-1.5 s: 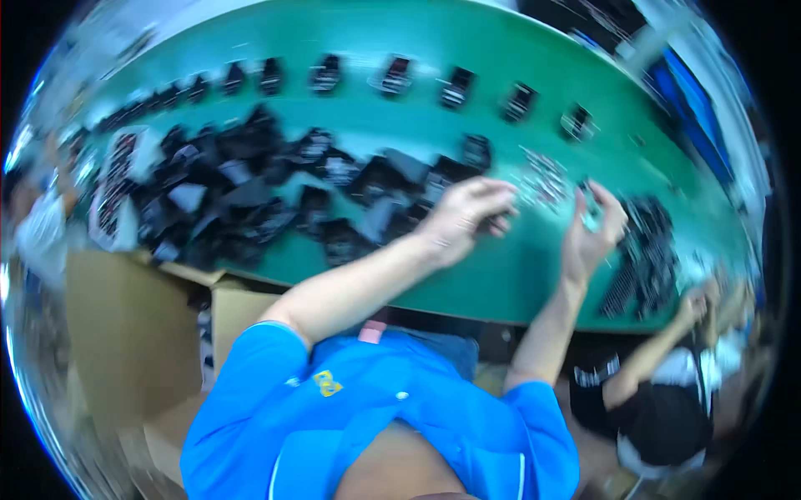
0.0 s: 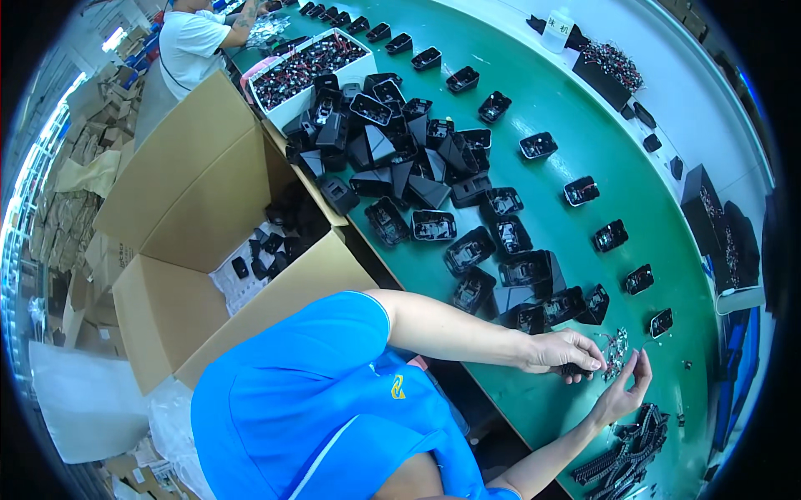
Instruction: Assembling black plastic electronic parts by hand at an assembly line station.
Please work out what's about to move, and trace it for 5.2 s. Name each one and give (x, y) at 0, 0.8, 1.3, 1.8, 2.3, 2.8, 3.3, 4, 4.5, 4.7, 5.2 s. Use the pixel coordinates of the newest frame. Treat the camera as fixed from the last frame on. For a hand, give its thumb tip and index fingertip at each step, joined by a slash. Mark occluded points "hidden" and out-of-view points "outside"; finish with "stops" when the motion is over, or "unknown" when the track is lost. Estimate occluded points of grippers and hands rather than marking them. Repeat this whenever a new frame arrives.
stack of small black plastic parts: (576, 366) (586, 349) (579, 350) (585, 340) (582, 345) stops
left hand: (597, 364)/(602, 366) (596, 343)/(607, 342) (600, 340)/(607, 340) (601, 331)/(608, 331) (599, 338)/(606, 340) (599, 339)/(605, 340) (597, 347)/(604, 347) (596, 346)/(599, 345) stops
right hand: (634, 358)/(643, 348) (613, 358)/(617, 355) (594, 371)/(597, 368) (590, 365)/(595, 355) (599, 363)/(604, 355) (607, 364)/(608, 360) (604, 358)/(604, 357) (605, 359)/(605, 357) (600, 357)/(602, 358) stops

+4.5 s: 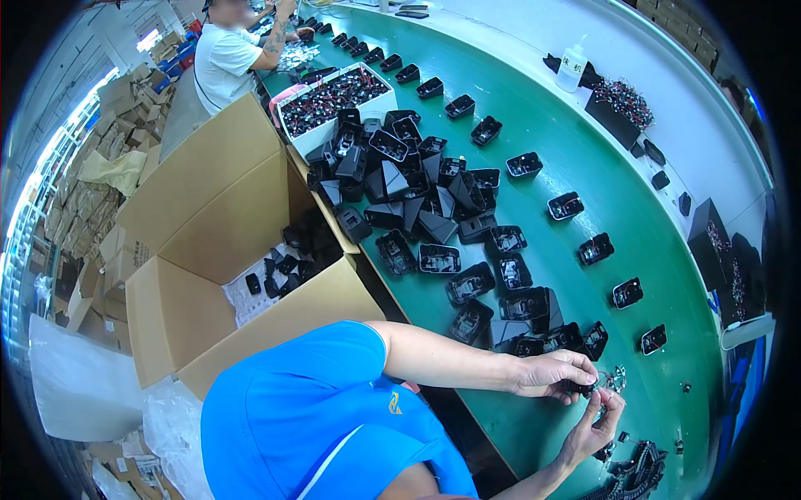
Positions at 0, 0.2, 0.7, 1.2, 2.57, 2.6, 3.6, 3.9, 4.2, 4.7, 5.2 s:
metal contact with red wire: (597, 387) (597, 388) (597, 388) (593, 387) (589, 384) (591, 384) (631, 425) hidden hidden hidden hidden
left hand: (591, 381)/(594, 378) (591, 380)/(593, 378) (591, 381)/(593, 380) (590, 382)/(591, 380) (589, 370)/(595, 367) (588, 369)/(595, 367) (588, 391)/(593, 398) (583, 389)/(592, 390) (590, 400)/(596, 402) stops
right hand: (595, 394)/(597, 395) (594, 394)/(596, 395) (592, 395)/(596, 396) (588, 393)/(590, 398) (579, 387)/(606, 379) (580, 388)/(607, 380) (624, 427)/(639, 425) (625, 405)/(639, 400) (619, 411)/(626, 407) (622, 401)/(628, 393) (627, 406)/(632, 396)

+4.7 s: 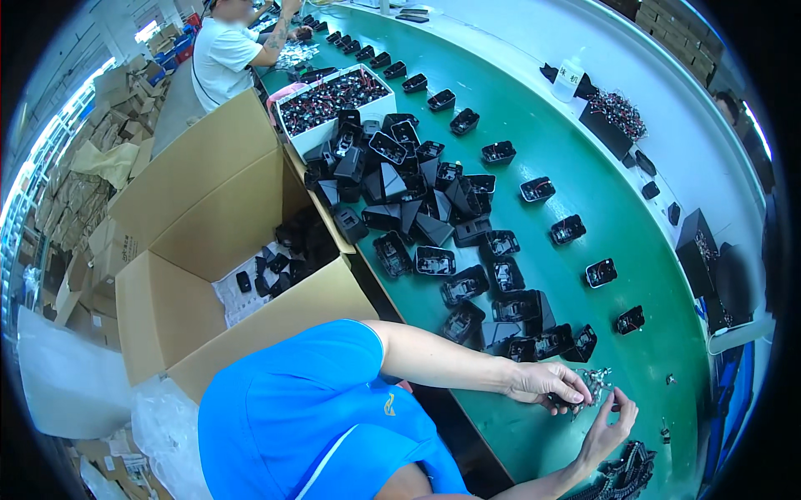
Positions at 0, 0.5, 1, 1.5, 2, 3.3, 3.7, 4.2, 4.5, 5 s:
stack of small black plastic parts: (563, 399) (568, 399) (560, 398) (571, 383) (570, 381) (573, 365) (575, 370) (563, 386) (563, 384) (570, 395)
metal contact with red wire: (613, 391) (617, 398) (596, 386) (589, 385) (586, 385) hidden hidden hidden hidden hidden
metal contact with red wire: hidden hidden (513, 415) (513, 415) (513, 415) (513, 415) (534, 405) (592, 394) (590, 384) (589, 399)
left hand: (580, 399)/(585, 400) (579, 401)/(589, 400) (576, 394)/(588, 391) (577, 373)/(586, 374) (576, 373)/(584, 375) (583, 355)/(592, 358) (583, 361)/(592, 366) (578, 396)/(582, 396) (576, 382)/(576, 386) (580, 388)/(590, 388)
right hand: (611, 401)/(617, 393) (616, 406)/(621, 397) (589, 392)/(597, 386) (582, 391)/(589, 388) (581, 389)/(586, 388) (508, 418)/(523, 410) (516, 406)/(523, 403) (580, 403)/(588, 398) (577, 396)/(584, 391) (583, 398)/(587, 402)

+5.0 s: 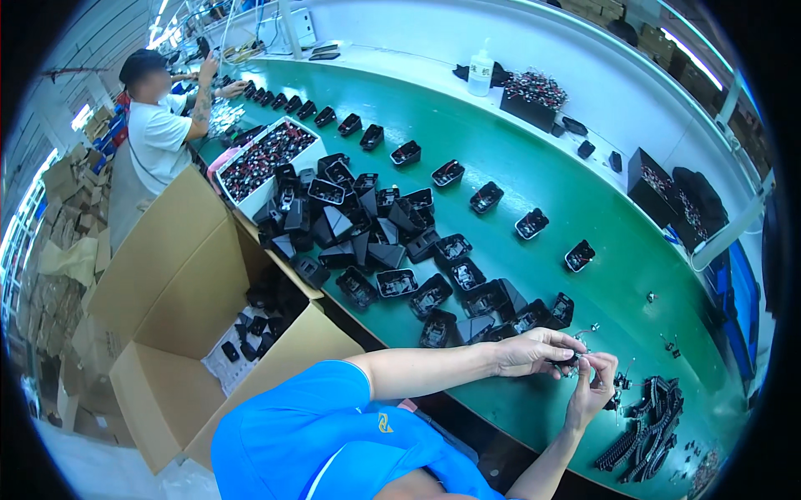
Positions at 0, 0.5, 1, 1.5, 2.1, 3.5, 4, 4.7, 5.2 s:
stack of small black plastic parts: (564, 360) (559, 346) (553, 350) (554, 358) (563, 351) (557, 329) (558, 333) (560, 342) (555, 344)
metal contact with red wire: (582, 356) (582, 345) (575, 346) (619, 367) hidden hidden hidden hidden hidden
metal contact with red wire: hidden hidden hidden hidden hidden (557, 350) (600, 350) (575, 338) (566, 338)
left hand: (571, 350)/(581, 346) (565, 339)/(574, 342) (561, 339)/(570, 340) (562, 352)/(569, 350) (563, 346)/(573, 343) (555, 316)/(569, 316) (558, 323)/(572, 321) (559, 332)/(571, 332) (558, 333)/(565, 334)
right hand: (579, 358)/(583, 360) (575, 347)/(579, 347) (564, 352)/(568, 351) (605, 373)/(617, 368) (592, 327)/(596, 317) (558, 357)/(563, 348) (593, 352)/(597, 349) (575, 343)/(578, 337) (565, 344)/(567, 341)

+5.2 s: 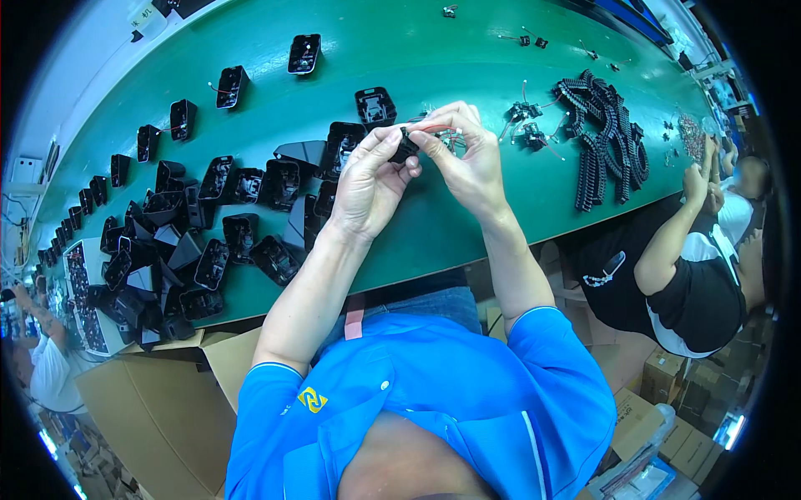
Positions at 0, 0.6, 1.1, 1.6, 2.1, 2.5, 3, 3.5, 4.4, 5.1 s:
stack of small black plastic parts: (402, 147) (409, 151) (375, 124) (350, 120) (363, 118) (383, 124) (387, 127) (394, 132) (400, 141) (396, 127)
metal contact with red wire: (408, 131) (499, 110) hidden hidden hidden hidden hidden hidden hidden hidden
metal contact with red wire: hidden hidden hidden (408, 131) (402, 124) (395, 116) (419, 103) (402, 119) (513, 112) hidden
left hand: (392, 134)/(403, 127) (406, 138)/(414, 128) (362, 118)/(374, 101) (332, 115)/(343, 92) (344, 117)/(354, 94) (370, 121)/(379, 102) (375, 122)/(388, 104) (378, 126)/(393, 113) (398, 132)/(402, 122) (383, 126)/(395, 105)
right hand: (412, 138)/(412, 133) (492, 124)/(501, 106) (441, 114)/(438, 99) (421, 123)/(418, 109) (399, 133)/(397, 121) (400, 139)/(395, 118) (417, 118)/(412, 104) (405, 125)/(406, 120) (510, 119)/(515, 105) (437, 118)/(436, 109)

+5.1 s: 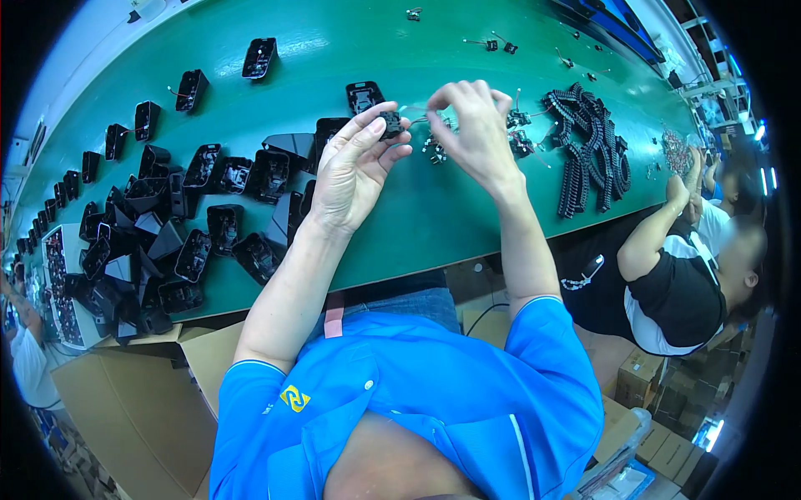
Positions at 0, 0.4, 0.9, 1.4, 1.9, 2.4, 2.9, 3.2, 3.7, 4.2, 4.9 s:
stack of small black plastic parts: (389, 125) (400, 127) (401, 133) (403, 144) (416, 148) (417, 142) (427, 131) (419, 131) hidden hidden (407, 138)
metal contact with red wire: (425, 116) (417, 116) (411, 122) (409, 141) (521, 122) hidden hidden hidden hidden hidden hidden
metal contact with red wire: hidden hidden hidden hidden hidden hidden (445, 110) (435, 110) (440, 109) (437, 109) (421, 132)
left hand: (376, 123)/(389, 103) (387, 127)/(397, 108) (389, 130)/(402, 116) (398, 140)/(406, 130) (407, 142)/(413, 132) (409, 135)/(413, 117) (424, 130)/(426, 119) (420, 125)/(421, 114) (421, 119)/(424, 113) (420, 120)/(424, 113) (394, 133)/(409, 122)
right hand: (428, 119)/(427, 110) (422, 122)/(427, 114) (407, 127)/(417, 123) (408, 158)/(415, 147) (516, 124)/(529, 111) (442, 136)/(441, 128) (450, 110)/(446, 101) (447, 107)/(442, 95) (440, 107)/(439, 102) (443, 107)/(445, 106) (422, 136)/(424, 127)

